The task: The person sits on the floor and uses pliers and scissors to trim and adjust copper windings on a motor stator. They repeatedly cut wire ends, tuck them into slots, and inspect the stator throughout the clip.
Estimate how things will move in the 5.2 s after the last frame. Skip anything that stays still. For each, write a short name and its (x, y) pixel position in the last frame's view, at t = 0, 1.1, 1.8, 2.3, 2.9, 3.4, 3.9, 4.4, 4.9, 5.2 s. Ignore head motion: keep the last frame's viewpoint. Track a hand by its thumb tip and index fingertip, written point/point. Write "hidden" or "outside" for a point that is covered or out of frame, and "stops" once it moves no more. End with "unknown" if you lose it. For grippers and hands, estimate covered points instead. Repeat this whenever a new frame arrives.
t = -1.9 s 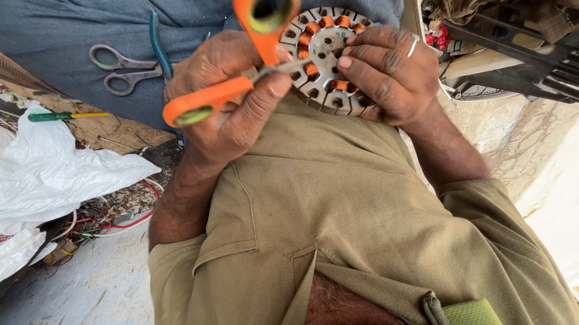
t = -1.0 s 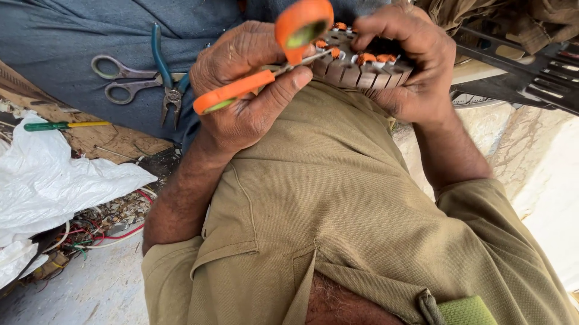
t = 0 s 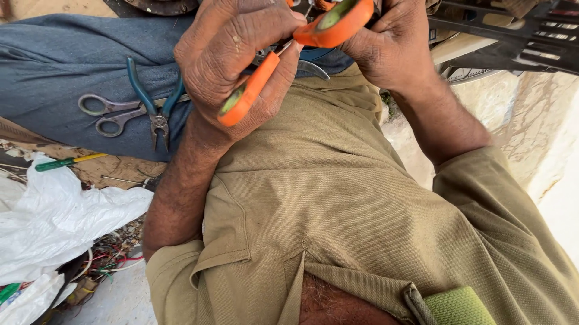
round motor stator with copper windings: (330, 7) (312, 60) (303, 78) (304, 77) (303, 76) (302, 76) (313, 73) (310, 67) (309, 111) (311, 108)
orange-handled scissors: (288, 45) (238, 104) (279, 122) (288, 123) (286, 121) (289, 130) (227, 102) (229, 120) (212, 116) (224, 133)
left hand: (303, 37)/(295, 18) (274, 94)/(255, 71) (289, 122)/(280, 112) (300, 120)/(292, 107) (300, 119)/(290, 106) (300, 127)/(296, 110) (253, 91)/(240, 81) (259, 110)/(243, 95) (246, 111)/(224, 91) (258, 124)/(243, 104)
right hand: (334, 32)/(328, 14) (333, 105)/(322, 62) (311, 112)/(316, 87) (305, 112)/(312, 86) (304, 114)/(311, 89) (320, 132)/(310, 84) (334, 125)/(323, 87) (336, 105)/(324, 65) (321, 106)/(301, 69) (316, 115)/(295, 69)

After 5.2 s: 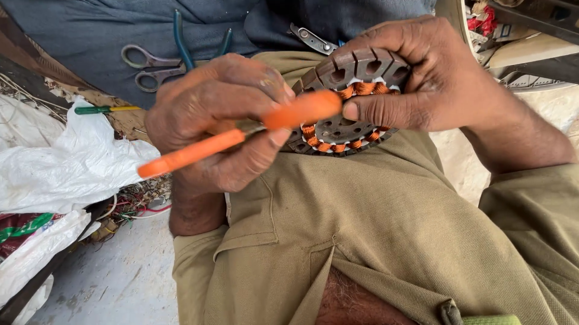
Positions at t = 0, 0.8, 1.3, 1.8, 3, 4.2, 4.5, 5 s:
round motor stator with copper windings: (348, 104) (345, 105) (360, 79) (357, 86) (363, 34) (363, 42) (362, 37) (375, 28)
orange-handled scissors: (255, 128) (305, 120) (333, 155) (114, 125) (331, 72) (346, 76) (348, 68) (347, 36)
left hand: (291, 121)/(277, 98) (302, 127)/(299, 112) (335, 131)/(300, 123) (120, 120)/(124, 95) (336, 84)/(319, 64) (350, 89)/(339, 76) (355, 82)/(343, 70) (338, 55)/(325, 39)
right hand: (354, 111)/(335, 61) (346, 118)/(321, 72) (342, 115)/(326, 67) (361, 101)/(352, 42) (349, 59)/outside (346, 66)/(421, 11) (344, 65)/(424, 5) (355, 66)/outside

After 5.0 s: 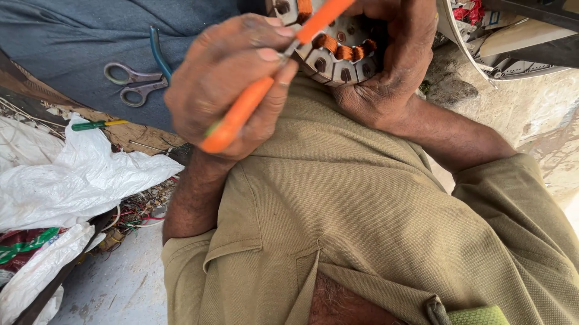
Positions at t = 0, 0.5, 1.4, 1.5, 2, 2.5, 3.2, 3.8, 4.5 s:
round motor stator with copper windings: (327, 32) (336, 18) (299, 17) (308, 39) (308, 47) (312, 56) (316, 49) (312, 50) (318, 54)
orange-handled scissors: (289, 50) (137, 36) (158, 37) stops
left hand: (286, 70)/(262, 60) (163, 51)/(145, 24) (271, 77)/(259, 52) (270, 96)/(259, 81) (268, 76)/(253, 51) (295, 67)/(275, 55) (302, 55)/(280, 42) (287, 45)/(271, 32) (305, 69)/(287, 51)
right hand: (319, 70)/outside (318, 66)/outside (321, 117)/outside (348, 112)/outside (319, 55)/(325, 7) (316, 74)/(310, 28) (327, 66)/(321, 15) (319, 70)/(316, 10) (327, 81)/(318, 27)

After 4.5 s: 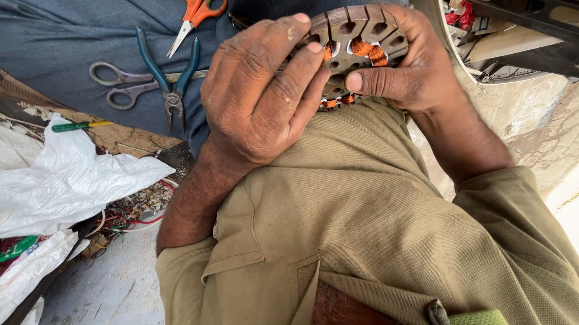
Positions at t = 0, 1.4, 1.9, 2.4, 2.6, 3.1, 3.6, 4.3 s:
round motor stator with copper windings: (342, 56) (341, 60) (345, 57) outside (512, 0) outside outside outside
left hand: (328, 70)/(315, 51) (310, 88)/(330, 69) (333, 86)/(305, 21) (377, 73)/outside unknown
right hand: (346, 83)/(342, 29) (353, 92)/(349, 30) (357, 84)/(360, 10) (418, 45)/outside (443, 47)/outside (432, 23)/outside outside outside

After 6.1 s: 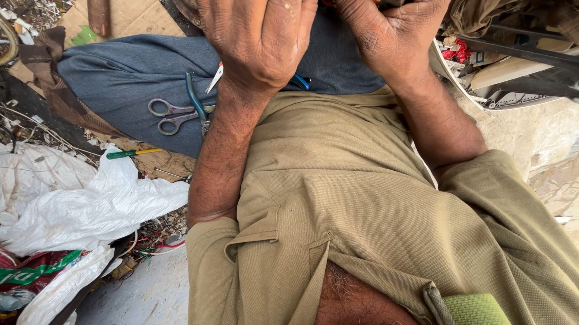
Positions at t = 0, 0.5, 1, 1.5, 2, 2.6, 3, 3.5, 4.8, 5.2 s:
round motor stator with copper windings: (330, 4) (331, 4) outside outside outside outside outside outside outside outside
right hand: outside/(339, 4) outside/(338, 1) outside (335, 3)/outside (329, 3)/outside outside (289, 4)/outside (309, 32)/outside outside outside

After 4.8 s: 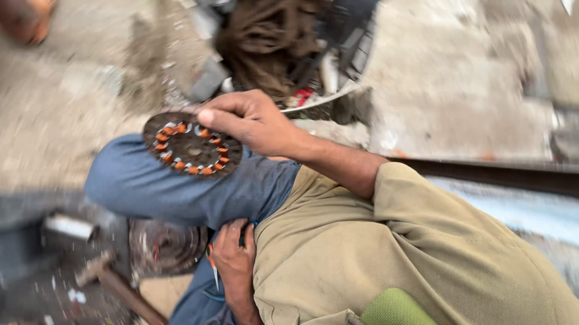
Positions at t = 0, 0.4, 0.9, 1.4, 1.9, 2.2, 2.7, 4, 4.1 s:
round motor stator with copper windings: (193, 144) (205, 130) (187, 141) (209, 162) (202, 170) (198, 168) (209, 161) (222, 165) (227, 163)
blue-handled metal wire stripper: hidden hidden (181, 251) (156, 219) (116, 225) stops
left hand: (250, 225)/(242, 220) (256, 246)/(256, 236) (168, 250)/(165, 240) (159, 220)/(149, 213) (217, 178)/(187, 168) (200, 172)/(189, 169) (206, 172)/(184, 169) (232, 179)/(229, 170) (233, 177)/(231, 167)
right hand: (207, 115)/(198, 119) (218, 106)/(205, 111) (208, 107)/(206, 116) (225, 136)/(221, 134) (212, 144)/(212, 144) (214, 144)/(222, 148) (233, 144)/(228, 141) (239, 162)/(229, 146) (240, 164)/(233, 145)

